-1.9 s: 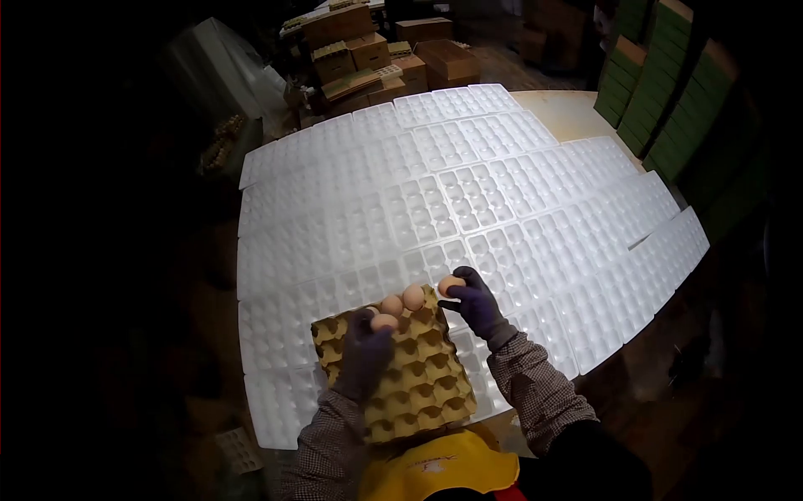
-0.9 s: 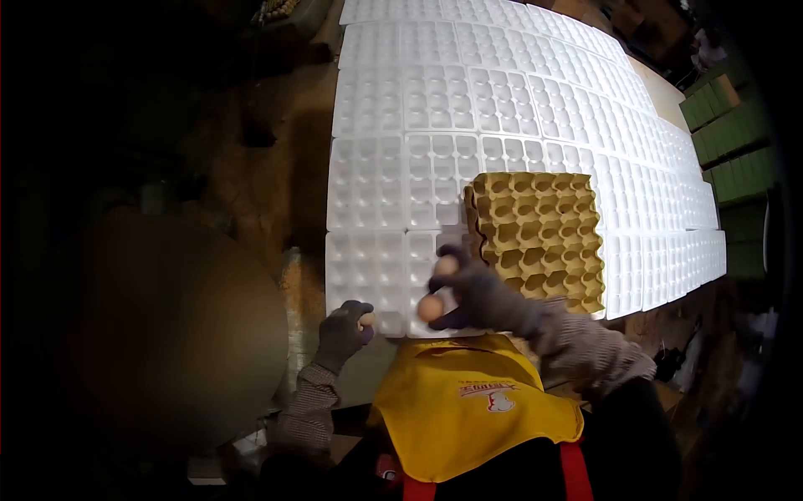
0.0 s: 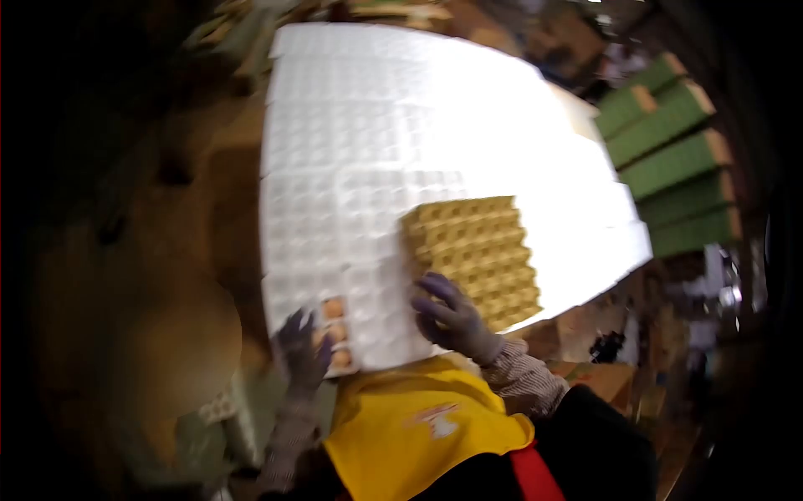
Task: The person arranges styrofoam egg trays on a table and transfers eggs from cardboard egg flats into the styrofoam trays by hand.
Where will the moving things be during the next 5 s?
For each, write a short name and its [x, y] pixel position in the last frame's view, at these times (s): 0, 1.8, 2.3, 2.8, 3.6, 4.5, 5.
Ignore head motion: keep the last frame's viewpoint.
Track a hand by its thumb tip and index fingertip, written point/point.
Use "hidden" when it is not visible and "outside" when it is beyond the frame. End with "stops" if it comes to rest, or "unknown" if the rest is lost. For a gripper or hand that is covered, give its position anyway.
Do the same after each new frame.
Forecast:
yellow-brown cardboard egg flat: [474, 261] [547, 199] stops
left hand: [328, 338]/[313, 317] [446, 283]/[437, 272] [320, 312]/[297, 305] [317, 305]/[308, 289] [287, 345]/[270, 336] [422, 227]/[408, 218] [435, 264]/[431, 255]
right hand: [426, 311]/[423, 290] [454, 290]/[447, 286] [455, 278]/[454, 263] [338, 287]/[347, 264] [281, 321]/[267, 304] [458, 254]/[453, 249] [467, 245]/[464, 235]

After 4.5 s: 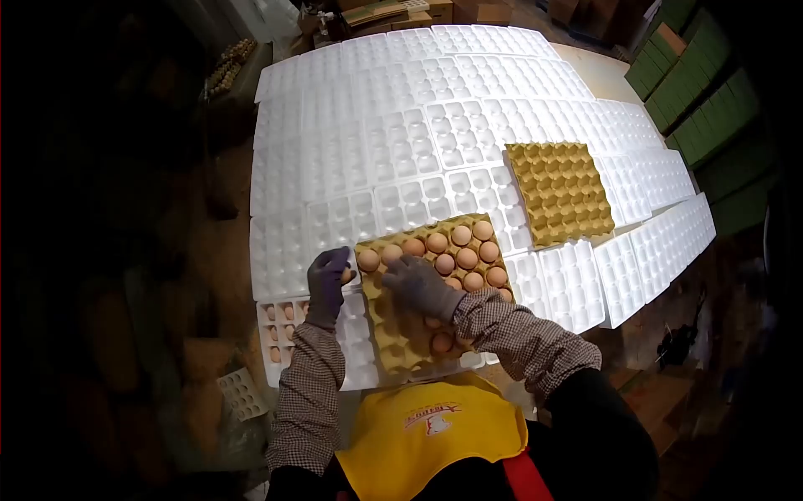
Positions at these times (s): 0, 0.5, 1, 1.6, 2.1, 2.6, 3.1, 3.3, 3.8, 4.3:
left hand: [354, 262]/[347, 252] [352, 305]/[354, 294] [439, 355]/[425, 338] [279, 379]/[266, 377] [278, 287]/[272, 274] [279, 256]/[277, 250] [427, 342]/[426, 323] [439, 344]/[436, 323] [426, 300]/[421, 287] [425, 283]/[416, 258]
right hand: [396, 287]/[387, 283] [400, 279]/[396, 267] [419, 275]/[407, 259] [369, 364]/[371, 337] [286, 274]/[282, 259] [279, 248]/[274, 236] [471, 328]/[468, 311] [466, 328]/[463, 314] [468, 279]/[470, 276] [447, 262]/[442, 253]

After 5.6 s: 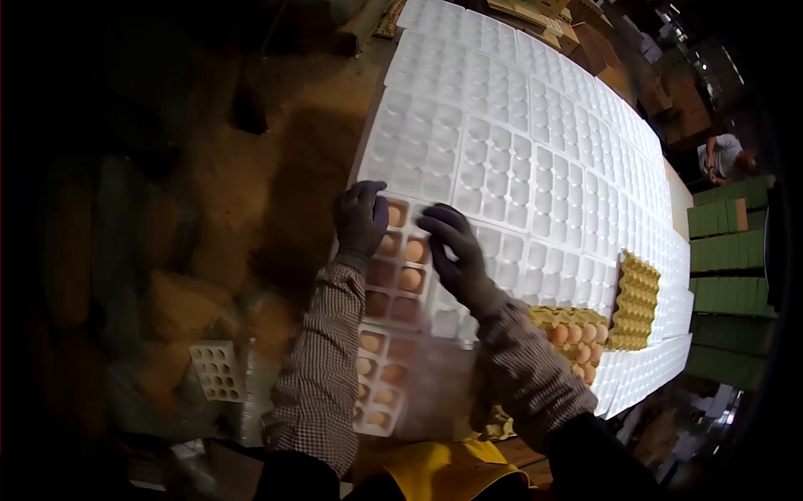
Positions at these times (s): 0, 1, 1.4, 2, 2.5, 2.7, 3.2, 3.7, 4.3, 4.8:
left hand: [366, 195]/[364, 184] [568, 428]/[574, 419] [580, 405]/[581, 396] [474, 270]/[449, 255] [480, 247]/[484, 225] [511, 241]/[515, 227] [477, 317]/[475, 299] [490, 354]/[487, 338] [610, 364]/[605, 357] [605, 337]/[605, 318]
right hand: [439, 238]/[428, 223] [576, 422]/[584, 412] [589, 402]/[597, 391] [605, 385]/[608, 381] [578, 396]/[589, 394] [597, 384]/[607, 381] [516, 271]/[512, 259] [623, 299]/[619, 286] [618, 376]/[620, 366] [625, 360]/[623, 355]

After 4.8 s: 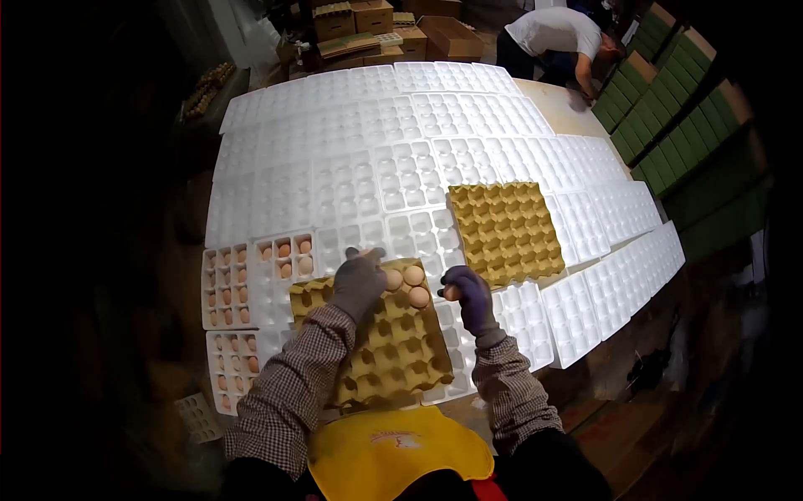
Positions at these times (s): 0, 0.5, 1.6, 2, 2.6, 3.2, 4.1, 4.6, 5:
yellow-brown cardboard egg flat: [373, 334] [373, 334] [373, 334] [373, 334] [391, 300] [531, 214] [521, 233] stops
left hand: [384, 274]/[380, 257] [349, 267]/[353, 262] [204, 212]/[202, 208] [201, 246]/[207, 242] [321, 333]/[307, 312] [482, 226]/[462, 212] [487, 259]/[460, 246] [495, 431]/[478, 423] [456, 500]/[447, 495]
right hand: [439, 289]/[439, 285] [419, 273]/[409, 263] [231, 218]/[232, 214] [233, 216]/[226, 203] [468, 340]/[468, 326] [593, 255]/[586, 247] [577, 341]/[579, 346] [613, 329]/[604, 333] [579, 375]/[571, 379]

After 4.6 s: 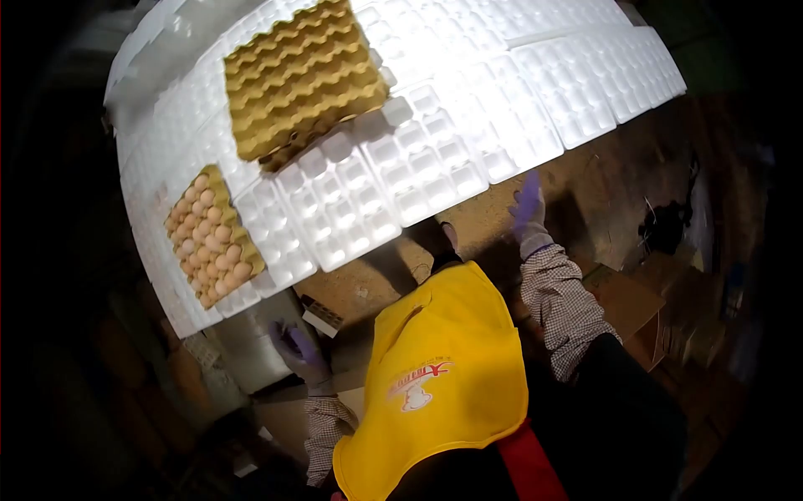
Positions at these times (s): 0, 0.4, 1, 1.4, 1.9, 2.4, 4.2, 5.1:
white foam block with holes: [320, 316] [320, 316] [320, 316] [320, 316] [320, 316] [339, 313] [535, 171] [390, 220]
left hand: [293, 333]/[277, 321] [353, 394]/[349, 387] [343, 403]/[341, 399] [343, 375]/[340, 378] [343, 319]/[335, 327] [355, 316]/[352, 314] [526, 236]/[512, 239] [499, 252]/[490, 253]
right hand: [530, 174]/[526, 179] [511, 239]/[506, 243] [350, 316]/[352, 300] [301, 355]/[303, 346] [370, 354]/[366, 352] [409, 329]/[406, 321] [535, 186]/[534, 171] [398, 225]/[398, 226]

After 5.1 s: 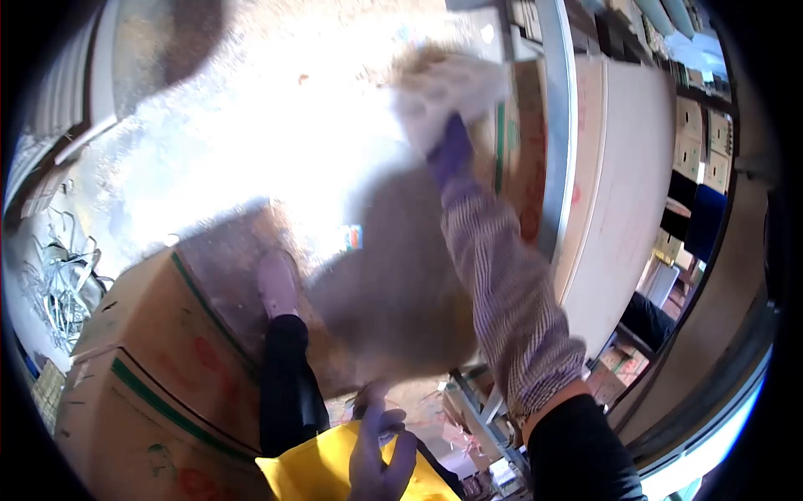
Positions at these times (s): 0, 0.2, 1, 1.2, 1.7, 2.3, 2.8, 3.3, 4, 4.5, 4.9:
white foam block with holes: [449, 98] [415, 245] [328, 122] [303, 89] [253, 7] outside outside outside [433, 107] outside outside
left hand: [405, 438]/[385, 402] [385, 409]/[354, 371] outside outside outside outside outside outside outside unknown
right hand: [455, 113]/[433, 109] [408, 221]/[406, 228] [322, 166]/[333, 160] [325, 71]/[336, 72] [264, 10]/[283, 23] outside outside outside [413, 111]/[432, 104] outside outside

